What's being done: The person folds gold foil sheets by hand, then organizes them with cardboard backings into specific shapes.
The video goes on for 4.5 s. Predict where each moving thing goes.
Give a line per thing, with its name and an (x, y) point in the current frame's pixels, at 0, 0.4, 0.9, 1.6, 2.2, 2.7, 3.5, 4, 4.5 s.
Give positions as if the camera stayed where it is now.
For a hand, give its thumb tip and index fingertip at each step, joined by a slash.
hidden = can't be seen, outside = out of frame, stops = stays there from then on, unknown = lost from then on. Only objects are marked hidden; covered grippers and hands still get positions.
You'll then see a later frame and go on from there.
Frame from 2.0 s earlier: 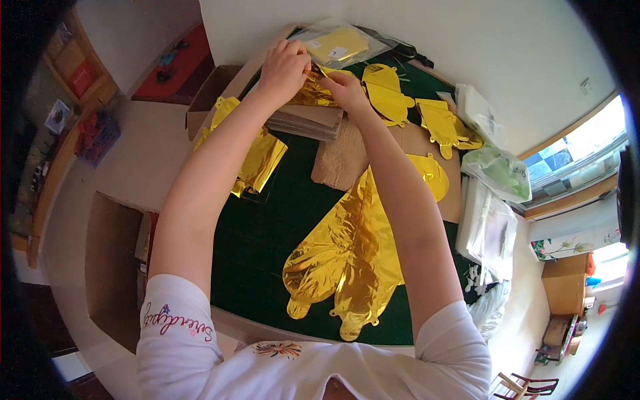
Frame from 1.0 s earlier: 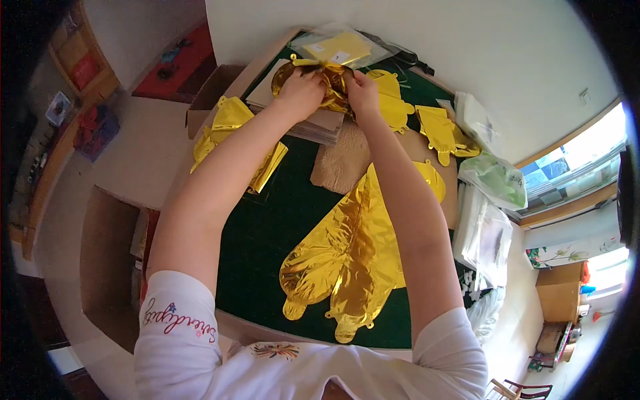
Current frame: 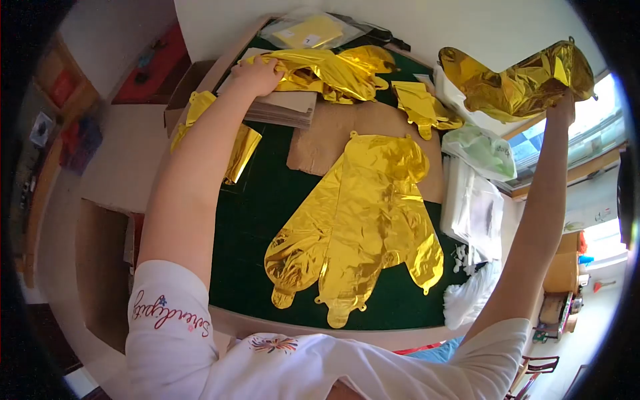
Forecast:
gold foil balloon with red valve dot: (520, 85) (570, 115) (537, 298) outside (411, 247) (458, 250) (442, 174) (399, 189) hidden
bundle of long gold foil balloons: (320, 72) (287, 76) stops
left hand: (281, 71)/(272, 60) (332, 32)/outside unknown
right hand: (568, 86)/(564, 83) (595, 80)/(591, 68) unknown

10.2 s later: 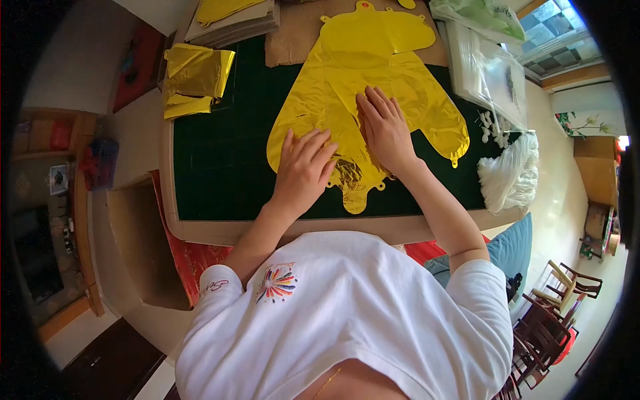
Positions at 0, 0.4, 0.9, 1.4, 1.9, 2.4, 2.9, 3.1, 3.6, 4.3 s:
gold foil balloon with red valve dot: (355, 95) (357, 99) (357, 98) (357, 99) (354, 95) (358, 100) (358, 104) (359, 104) stops
layered multi-lobed gold foil balloons: (345, 122) (345, 122) (345, 122) (349, 120) (350, 119) (370, 121) (358, 124) (359, 124) (368, 127) (371, 123)
right hand: (364, 115)/(362, 95) (359, 71)/(357, 49) (350, 55)/(350, 37) (349, 56)/(348, 37) (342, 61)/(351, 37) stops

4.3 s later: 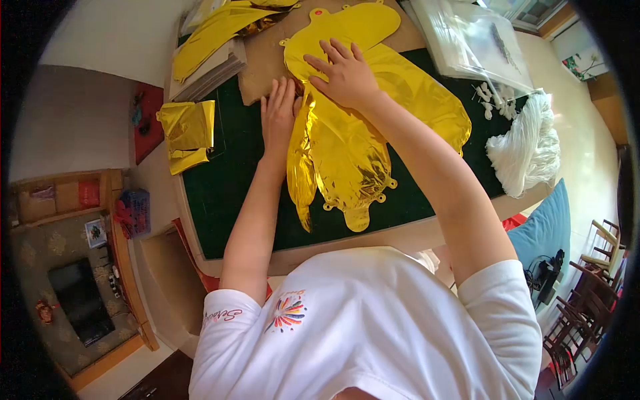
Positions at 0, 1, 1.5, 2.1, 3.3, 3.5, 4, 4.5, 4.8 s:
gold foil balloon with red valve dot: (345, 115) (339, 113) (341, 113) (334, 111) (334, 105) (325, 105) (333, 104) stops
layered multi-lobed gold foil balloons: (348, 138) (349, 136) (350, 136) (350, 139) (349, 127) (342, 127) (349, 121) stops

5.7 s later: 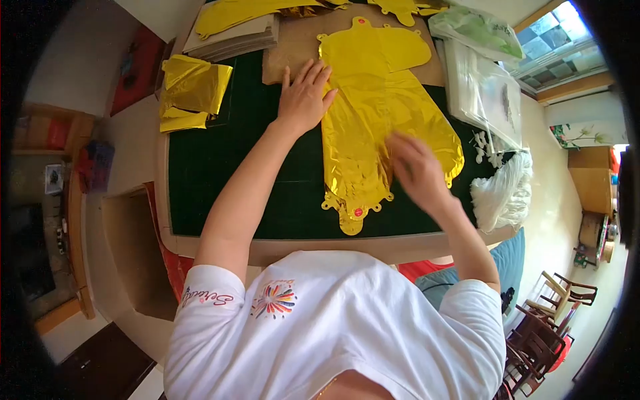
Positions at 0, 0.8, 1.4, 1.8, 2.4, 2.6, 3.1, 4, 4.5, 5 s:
gold foil balloon with red valve dot: hidden (361, 116) (359, 106) (359, 102) (365, 109) (356, 105) (356, 106) (355, 110) stops
right hand: (398, 161)/(390, 140) (410, 51)/(429, 48) (387, 54)/(410, 24) (396, 52)/(416, 17) (388, 39)/(391, 27) (366, 52)/(370, 32) (370, 49)/(371, 33) (349, 61)/(349, 42) stops

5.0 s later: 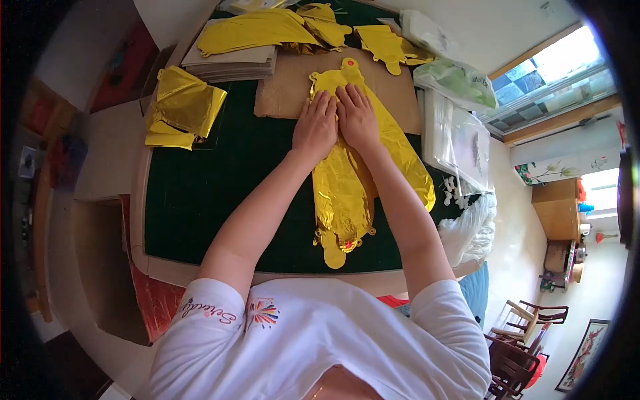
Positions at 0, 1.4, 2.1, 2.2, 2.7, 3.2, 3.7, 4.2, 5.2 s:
gold foil balloon with red valve dot: (340, 155) (350, 155) (346, 157) (347, 159) (353, 163) (345, 157) stops
layered multi-lobed gold foil balloons: (345, 175) (358, 171) (354, 171) (356, 173) (358, 179) (350, 181) stops
right hand: (339, 105)/(341, 89) (400, 148)/(408, 130) (425, 190)/(436, 184) (426, 189)/(435, 185) (417, 197)/(418, 186) (384, 125)/(389, 111) (366, 121)/(369, 105) (364, 124)/(365, 107) (392, 122)/(389, 110)

